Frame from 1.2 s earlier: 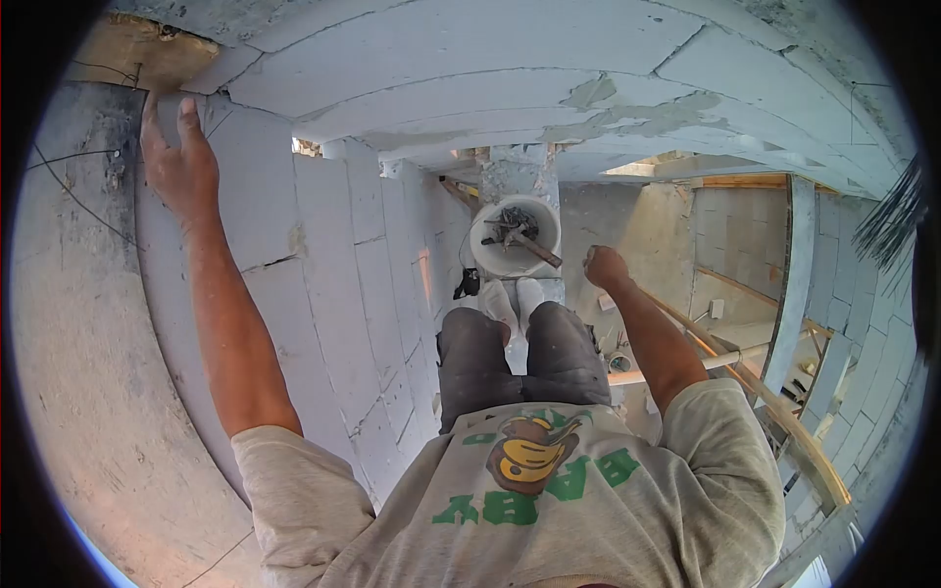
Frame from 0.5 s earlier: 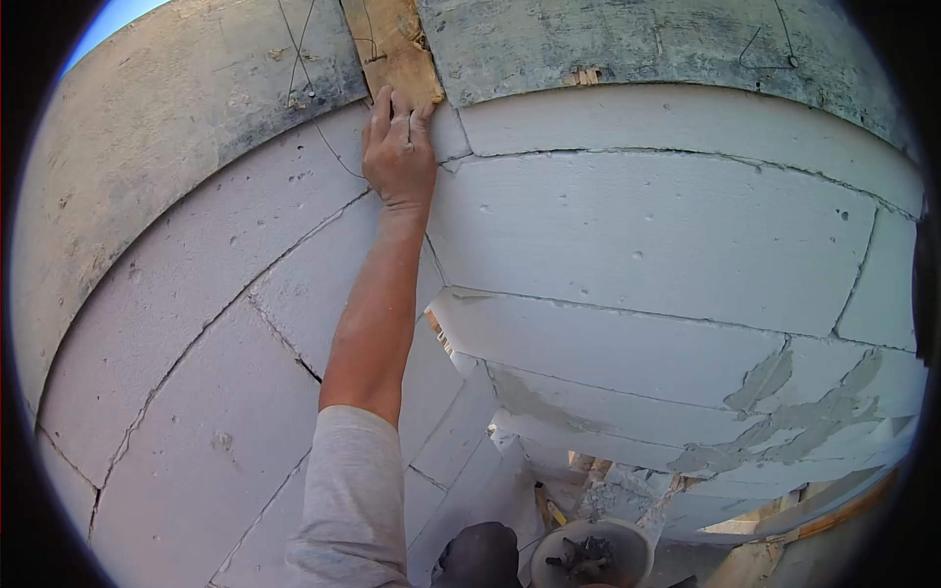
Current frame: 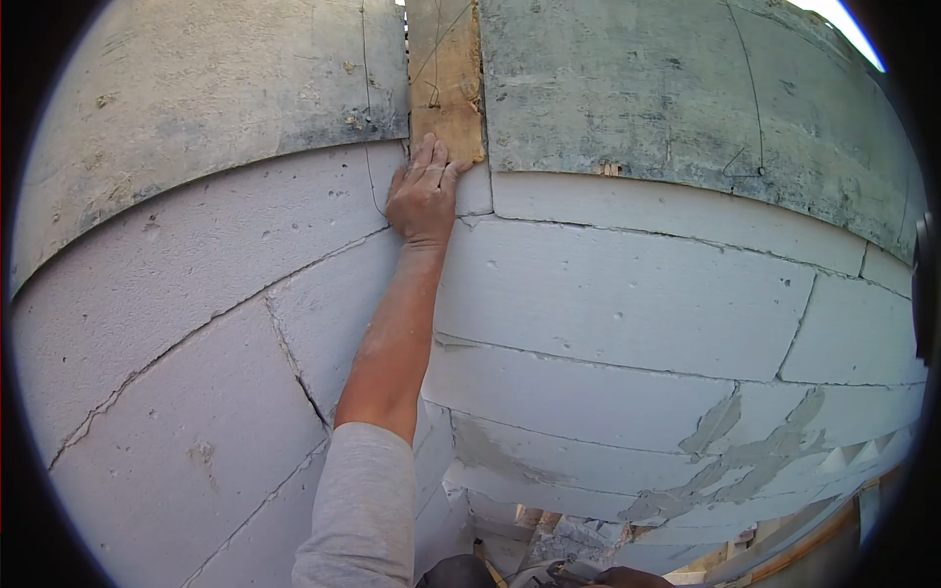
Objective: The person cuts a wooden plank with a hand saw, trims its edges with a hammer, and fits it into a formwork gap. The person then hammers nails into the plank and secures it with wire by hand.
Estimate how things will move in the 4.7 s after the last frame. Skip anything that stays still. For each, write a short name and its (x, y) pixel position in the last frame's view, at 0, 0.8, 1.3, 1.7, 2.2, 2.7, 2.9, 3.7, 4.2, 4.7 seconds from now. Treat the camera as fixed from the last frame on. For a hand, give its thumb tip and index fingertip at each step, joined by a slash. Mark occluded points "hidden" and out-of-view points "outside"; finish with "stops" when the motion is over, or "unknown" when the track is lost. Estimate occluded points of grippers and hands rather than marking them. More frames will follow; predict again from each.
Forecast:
claw hammer with wooden handle: hidden (426, 132) (398, 147) (434, 136) (429, 133) (419, 128) (428, 129) outside stops
left hand: (460, 163)/(440, 147) (450, 165)/(442, 154) (447, 166)/(439, 160) (449, 168)/(442, 162) (449, 165)/(443, 153) (458, 169)/(441, 155) (455, 167)/(439, 155) (449, 171)/(439, 149) (439, 178)/(437, 153) outside
right hand: (591, 581)/(586, 572) (463, 175)/(476, 160) (438, 192)/(460, 174) (466, 180)/(488, 169) (470, 176)/(489, 170) (455, 177)/(482, 171) (474, 174)/(497, 168) outside (563, 562)/(569, 555) outside

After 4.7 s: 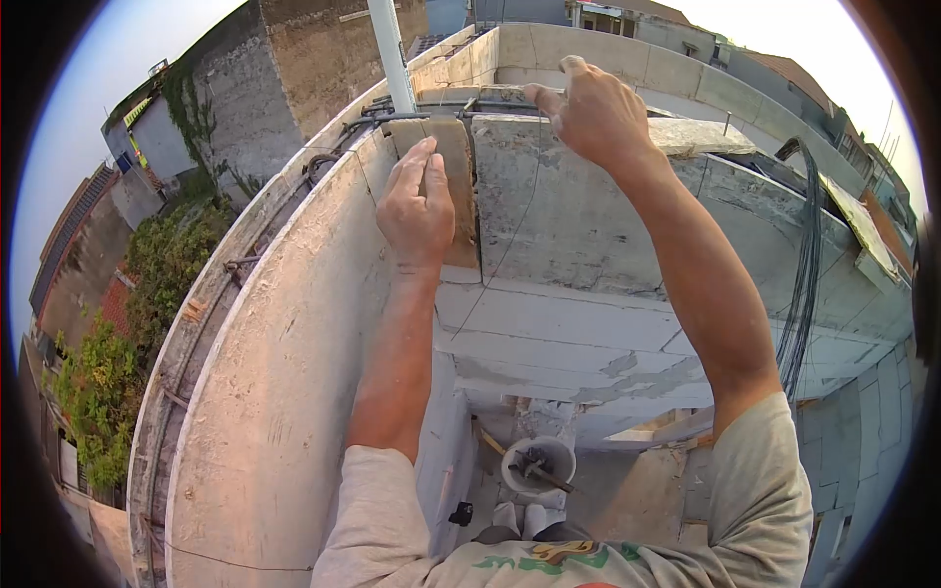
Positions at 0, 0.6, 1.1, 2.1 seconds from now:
left hand: (434, 157)/(432, 145) (451, 113)/(446, 113) (454, 109)/(444, 113) (462, 129)/(449, 120)
right hand: (549, 94)/(568, 80) (529, 51)/(543, 48) (527, 78)/(546, 79) (518, 183)/(515, 176)

